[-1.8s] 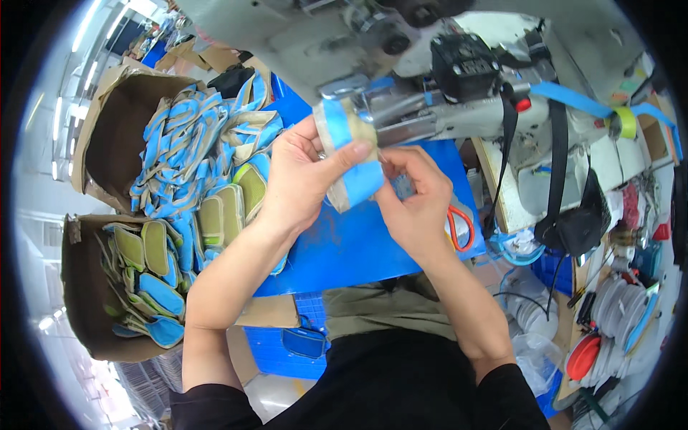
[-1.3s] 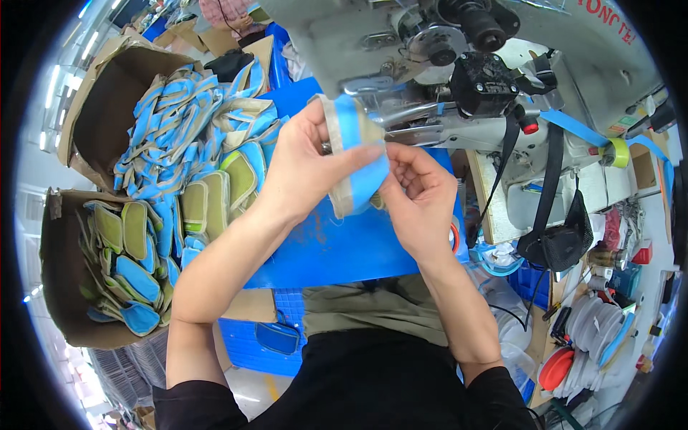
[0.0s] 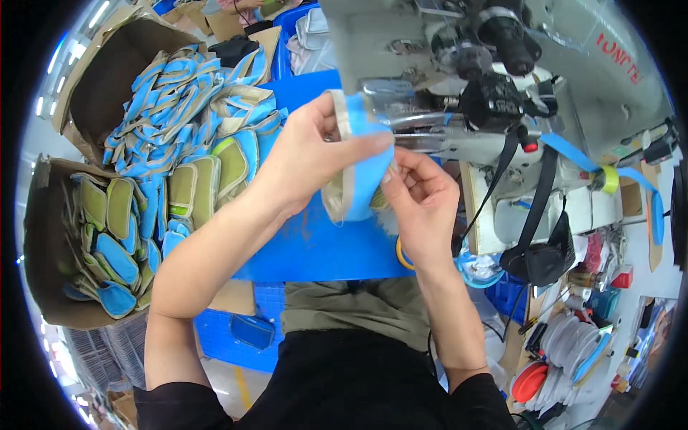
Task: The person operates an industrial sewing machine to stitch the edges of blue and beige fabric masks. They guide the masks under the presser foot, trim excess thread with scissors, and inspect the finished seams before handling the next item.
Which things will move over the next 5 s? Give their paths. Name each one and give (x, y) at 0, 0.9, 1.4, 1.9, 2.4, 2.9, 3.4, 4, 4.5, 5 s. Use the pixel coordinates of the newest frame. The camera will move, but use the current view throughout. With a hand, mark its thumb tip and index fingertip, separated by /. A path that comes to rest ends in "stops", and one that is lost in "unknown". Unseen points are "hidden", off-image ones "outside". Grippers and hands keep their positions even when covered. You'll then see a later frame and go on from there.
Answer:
left hand: (386, 139)/(374, 115) (362, 130)/(365, 124) (374, 133)/(371, 121) (383, 133)/(375, 117) (363, 144)/(364, 135) (332, 127)/(357, 133) (364, 139)/(367, 135) (345, 144)/(360, 144) (363, 183)/(369, 169) (362, 200)/(367, 191)
right hand: (383, 171)/(383, 152) (373, 175)/(374, 158) (379, 182)/(379, 164) (382, 178)/(381, 161) (378, 172)/(378, 153) (373, 178)/(374, 158) (375, 189)/(383, 164) (383, 170)/(379, 164) (375, 156)/(372, 166) (375, 186)/(390, 175)

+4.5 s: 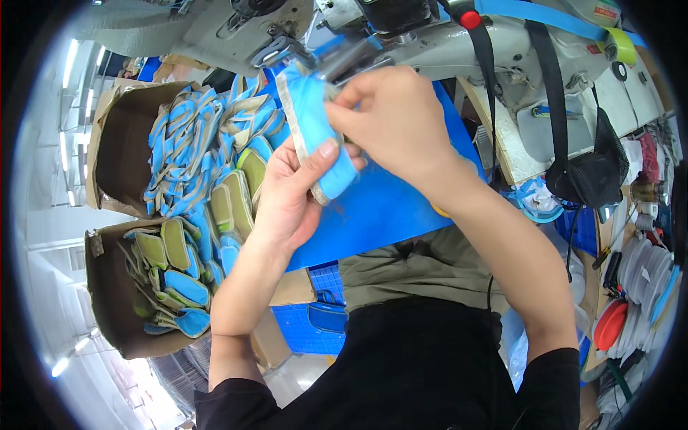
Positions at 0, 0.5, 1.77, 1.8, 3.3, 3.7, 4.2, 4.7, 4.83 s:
blue and beige fabric piece with green mesh lining: (316, 131) (317, 126) (317, 129) (319, 129) (318, 128) (320, 129) (319, 127) (327, 122) (326, 121)
left hand: (329, 143)/(338, 127) (335, 160)/(345, 149) (307, 133)/(320, 116) (305, 121)/(319, 106) (307, 118)/(326, 113) (314, 115)/(330, 112) (318, 115)/(329, 113) (339, 115)/(341, 112) (337, 106)/(340, 104)
right hand: (333, 113)/(339, 123) (346, 141)/(360, 124) (345, 142)/(344, 119) (346, 138)/(345, 116) (327, 110)/(342, 125) (351, 140)/(348, 124) (361, 149)/(363, 142) (367, 154)/(368, 144) (361, 145)/(363, 137)

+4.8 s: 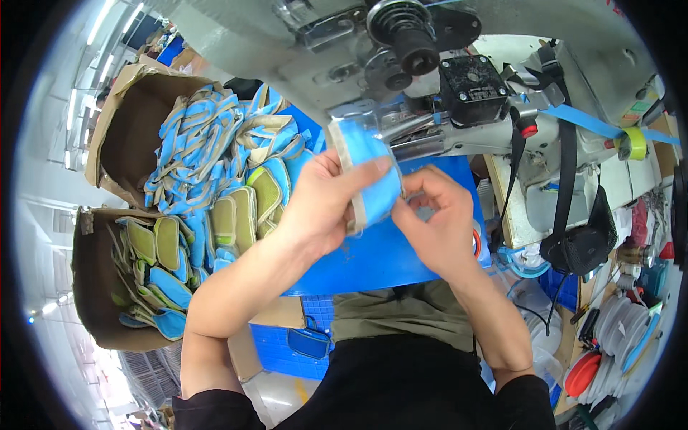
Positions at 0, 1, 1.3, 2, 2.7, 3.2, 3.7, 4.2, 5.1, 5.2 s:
blue and beige fabric piece with green mesh lining: (368, 174) (360, 174) (366, 167) (352, 172) (355, 172) (365, 164) (368, 182) (361, 181) (374, 182) (370, 190)
left hand: (384, 165)/(384, 162) (372, 164)/(369, 155) (383, 160)/(378, 147) (347, 147)/(353, 142) (359, 159)/(360, 147) (382, 166)/(376, 144) (380, 153)/(367, 123) (359, 150)/(357, 136) (387, 154)/(370, 121) (384, 149)/(369, 115)
right hand: (394, 203)/(398, 196) (386, 192)/(392, 180) (389, 186)/(392, 172) (375, 180)/(387, 166) (384, 180)/(386, 171) (391, 183)/(390, 170) (387, 177)/(386, 161) (384, 179)/(384, 163) (382, 195)/(383, 181) (386, 200)/(386, 184)

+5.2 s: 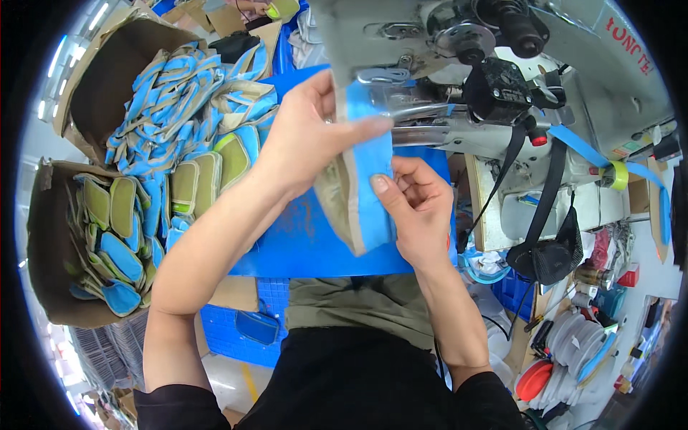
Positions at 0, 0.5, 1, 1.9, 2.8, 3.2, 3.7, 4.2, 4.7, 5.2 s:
blue and beige fabric piece with green mesh lining: (360, 170) (360, 183) (367, 173) (352, 175) (353, 172) (354, 182) (350, 182) (348, 138) (351, 115) (355, 112)
left hand: (385, 129)/(373, 92) (384, 127)/(368, 90) (381, 129)/(368, 93) (345, 104)/(348, 92) (358, 120)/(353, 98) (357, 96)/(361, 84) (356, 79)/(359, 80) (342, 63)/(354, 68) (345, 95)/(357, 99) (370, 146)/(371, 139)
right hand: (375, 184)/(376, 167) (387, 190)/(384, 173) (531, 128)/(513, 135) (363, 173)/(365, 169) (361, 165)/(359, 166) (382, 165)/(373, 161) (385, 176)/(376, 175) (393, 151)/(381, 148) unknown

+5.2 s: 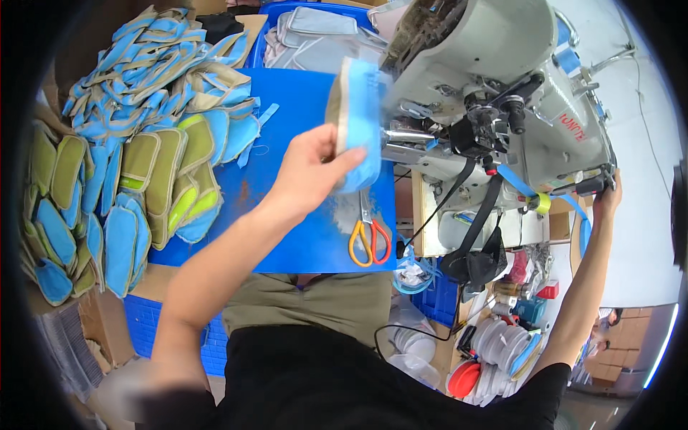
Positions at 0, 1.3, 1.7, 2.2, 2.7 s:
blue and beige fabric piece with green mesh lining: (357, 124) (292, 224) (277, 249) (291, 258) (295, 280)
scissors with red and yellow handles: (367, 229) (360, 261) (359, 228) (350, 224) (350, 224)
left hand: (365, 154)/(362, 149) (266, 201)/(274, 202) (270, 203)/(270, 185) (287, 209)/(280, 203) (271, 242)/(288, 251)
right hand: (618, 169)/(609, 162) (339, 255)/(357, 235) (366, 240)/(373, 221) (322, 225)/(327, 232) (319, 239)/(331, 255)

